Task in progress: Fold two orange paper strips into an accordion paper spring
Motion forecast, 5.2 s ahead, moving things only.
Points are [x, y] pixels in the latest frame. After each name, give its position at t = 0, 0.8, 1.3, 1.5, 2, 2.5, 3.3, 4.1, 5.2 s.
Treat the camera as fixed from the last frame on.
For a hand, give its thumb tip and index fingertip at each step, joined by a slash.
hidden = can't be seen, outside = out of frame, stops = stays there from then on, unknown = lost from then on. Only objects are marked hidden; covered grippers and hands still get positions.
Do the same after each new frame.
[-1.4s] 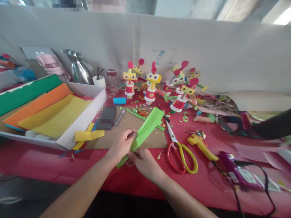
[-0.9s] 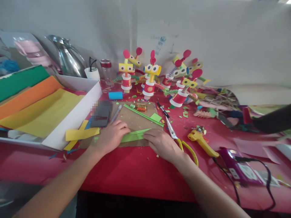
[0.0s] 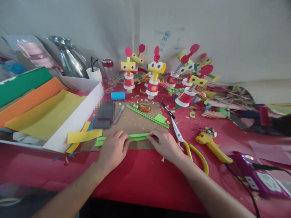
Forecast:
wide green paper strip: [130, 138] [130, 137] [130, 137] [131, 137] [125, 138] [123, 139] [122, 139] [131, 137] [129, 134]
left hand: [128, 139]/[127, 141] [125, 141]/[139, 137] [125, 141]/[140, 137] [127, 141]/[141, 137] [119, 140]/[122, 139] [107, 140]/[111, 139] [96, 142]/[96, 140] [135, 139]/[133, 143] [133, 137]/[137, 138]
right hand: [149, 136]/[149, 138] [153, 136]/[152, 136] [157, 136]/[151, 135] [155, 140]/[145, 138] [139, 154]/[135, 138] stops

